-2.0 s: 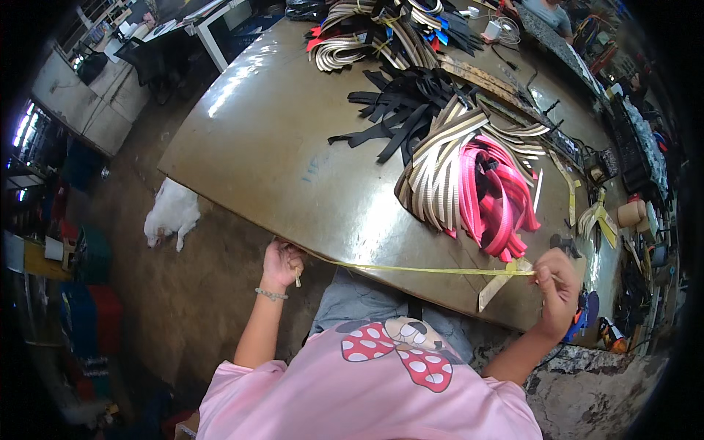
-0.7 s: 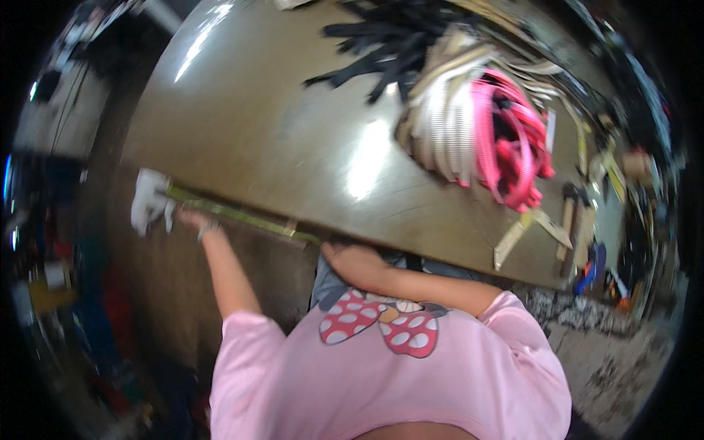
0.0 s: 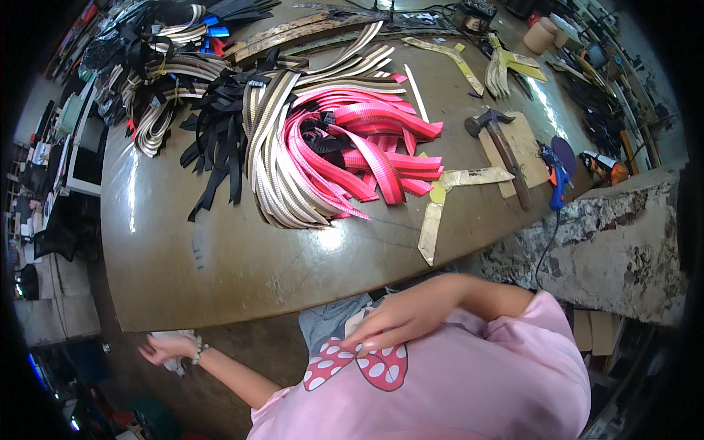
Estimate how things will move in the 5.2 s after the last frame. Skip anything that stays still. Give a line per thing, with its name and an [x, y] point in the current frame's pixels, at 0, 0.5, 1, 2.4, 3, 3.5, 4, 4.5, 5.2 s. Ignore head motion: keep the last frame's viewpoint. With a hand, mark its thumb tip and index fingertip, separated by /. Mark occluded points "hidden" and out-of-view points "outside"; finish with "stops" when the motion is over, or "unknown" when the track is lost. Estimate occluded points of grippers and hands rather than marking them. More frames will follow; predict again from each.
stack of striped and pink sandal straps: [308, 137] [302, 135] [288, 145] [334, 97] [326, 115] [343, 138] [323, 141] stops
small purple crayon: hidden hidden hidden hidden hidden [506, 119] [495, 118] [508, 103] [376, 111]
left hand: [147, 337]/[140, 345] [304, 149]/[241, 79] [278, 151]/[237, 94] [274, 132]/[304, 67] [275, 181]/[276, 115] [278, 183]/[277, 117] [296, 149]/[301, 131] [341, 126]/[334, 107] [320, 119]/[321, 99]
right hand: [371, 349]/[347, 350] [345, 174]/[333, 150] [327, 184]/[315, 171] [352, 87]/[329, 72] [418, 19]/[377, 12] [505, 119]/[504, 125] [494, 120]/[496, 118] [505, 116]/[509, 112] [392, 123]/[383, 121]

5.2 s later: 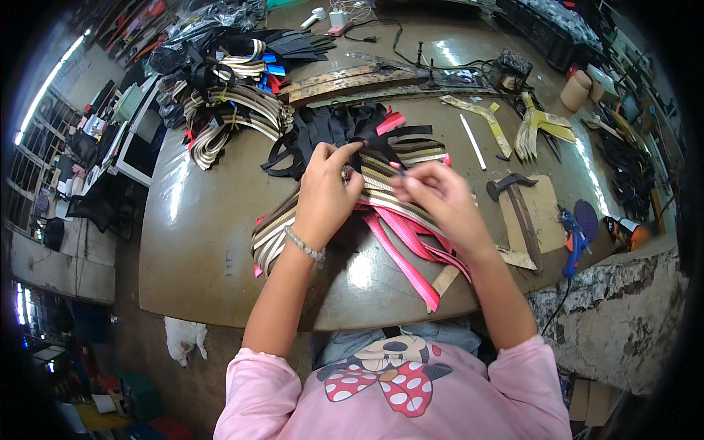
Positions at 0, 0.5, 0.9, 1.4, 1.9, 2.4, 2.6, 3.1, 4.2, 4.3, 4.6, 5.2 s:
small purple crayon: [399, 170] [365, 154] [367, 164] [353, 169] [365, 166] [391, 147] [369, 152] [500, 147] [509, 175] [509, 172] [518, 180] [519, 185]
left hand: [353, 171]/[356, 153] [348, 159]/[342, 159] [350, 157]/[346, 154] [338, 157]/[334, 159] [274, 144]/[285, 146] [352, 211]/[347, 190] [336, 196]/[329, 168] [327, 198]/[319, 173] [320, 201]/[317, 176] [312, 199]/[309, 177] [243, 101]/[246, 92] [212, 59]/[206, 65]
right hand: [411, 184]/[406, 180] [370, 162]/[372, 161] [372, 174]/[376, 172] [357, 176]/[363, 176] [372, 175]/[376, 177] [408, 141]/[408, 143] [374, 162]/[379, 160] [504, 152]/[504, 146] [518, 184]/[518, 174] [519, 185]/[519, 174] [522, 190]/[522, 184] [525, 195]/[526, 187]

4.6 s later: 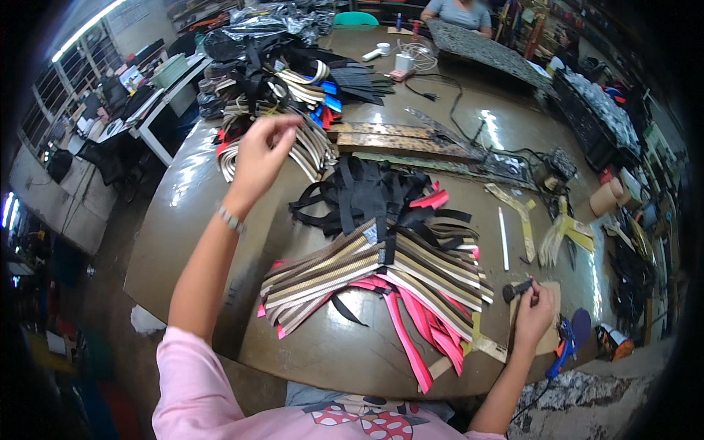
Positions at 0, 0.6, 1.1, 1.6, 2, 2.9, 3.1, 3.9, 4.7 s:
tied bundle of striped and blue straps: [292, 86] [289, 87] [289, 87] [277, 92] [277, 92] [282, 92] [281, 94] [202, 67] [287, 110]
tied bundle of brown striped straps: [280, 137] [280, 137] [280, 137] [266, 143] [251, 157] [240, 166] stops
left hand: [294, 133]/[300, 123] [269, 65]/[261, 68] [268, 77]/[262, 74] [236, 126]/[232, 114] [210, 143]/[205, 127] [288, 72]/[253, 63] [292, 72]/[253, 58] [199, 51]/[181, 57] [275, 126]/[228, 134]

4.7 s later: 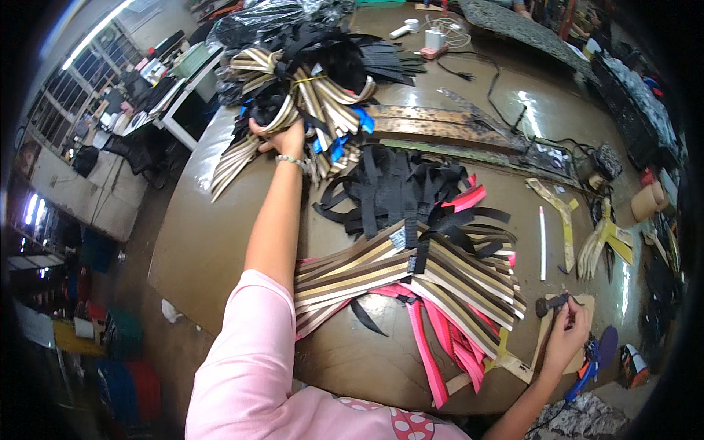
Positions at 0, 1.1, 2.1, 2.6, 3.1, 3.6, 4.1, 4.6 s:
stack of striped and pink sandal straps: [412, 255] [417, 272] [404, 280] [412, 295] stops
small purple crayon: [567, 293] [569, 281] [433, 227] [444, 225] [533, 231] [406, 238] [389, 247] [388, 246]
tied bundle of striped and blue straps: [308, 93] [296, 114] stops
striped V-shaped sandal strap: hidden [411, 248] [404, 240] [408, 238] [387, 228] [390, 250] [386, 258] [385, 263]
left hand: [297, 111]/[248, 121] [398, 275]/[398, 245] [389, 261]/[379, 221] [398, 256]/[402, 231] [371, 216]/[366, 211] [380, 236]/[378, 233] [376, 244]/[374, 244] [358, 240]/[359, 246]
right hand: [567, 307]/[570, 300] [567, 295]/[571, 288] [444, 240]/[438, 225] [452, 236]/[449, 227] [531, 247]/[522, 226] [412, 249]/[412, 241] [400, 261]/[403, 252] [400, 258]/[402, 249]

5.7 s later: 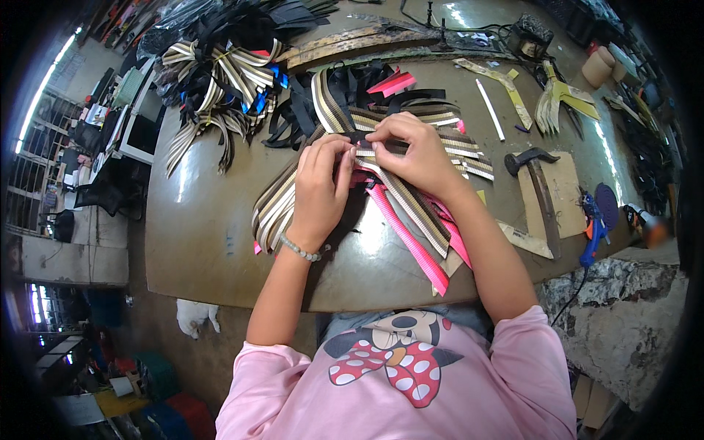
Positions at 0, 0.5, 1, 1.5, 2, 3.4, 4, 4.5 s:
small purple crayon: [364, 142] [389, 107] [383, 100] [362, 90] [344, 116] [334, 124] [327, 133] [339, 118]
striped V-shaped sandal strap: [359, 146] [339, 145] [205, 197] stops
striped V-shaped sandal strap: hidden hidden [341, 119] [343, 118] [340, 128] [331, 146] stops
left hand: [354, 158]/[349, 152] [327, 136]/[332, 115] [187, 189]/[183, 189] [351, 122]/[332, 109] [331, 122]/[326, 127] [320, 134]/[312, 137] [314, 134]/[310, 139] [283, 134]/[288, 146]
right hand: [376, 141]/[375, 135] [400, 110]/[395, 104] [396, 105]/[390, 98] [371, 94]/[367, 88] [351, 121]/[349, 116] [344, 132]/[345, 126] [339, 142]/[338, 135] [348, 124]/[348, 119]

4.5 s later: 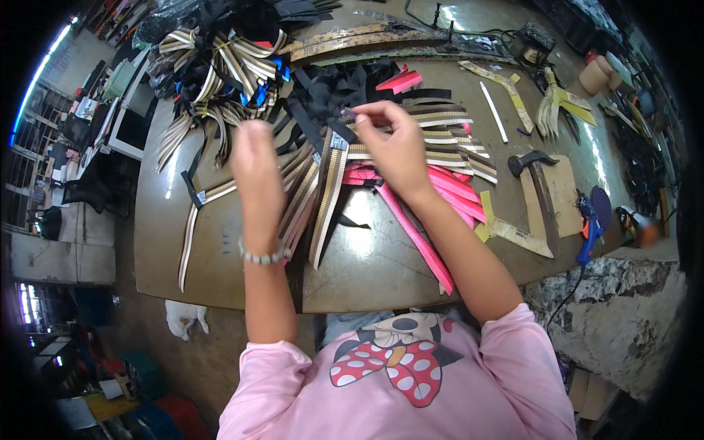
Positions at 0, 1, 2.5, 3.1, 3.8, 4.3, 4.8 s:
small purple crayon: [348, 113] [342, 127] [347, 133] [368, 130] [363, 132] [339, 142] [344, 140]
left hand: [291, 127]/[294, 140] [334, 149]/[331, 149] [329, 145]/[326, 149] [333, 147]/[326, 146] [331, 144]/[323, 144] [322, 143]/[315, 144] [323, 143]/[316, 144]
right hand: [358, 120]/[356, 114] [351, 132]/[349, 125] [356, 139]/[357, 132] [373, 137]/[376, 133] [370, 141]/[374, 136] [353, 149]/[352, 141] [352, 149]/[353, 142]

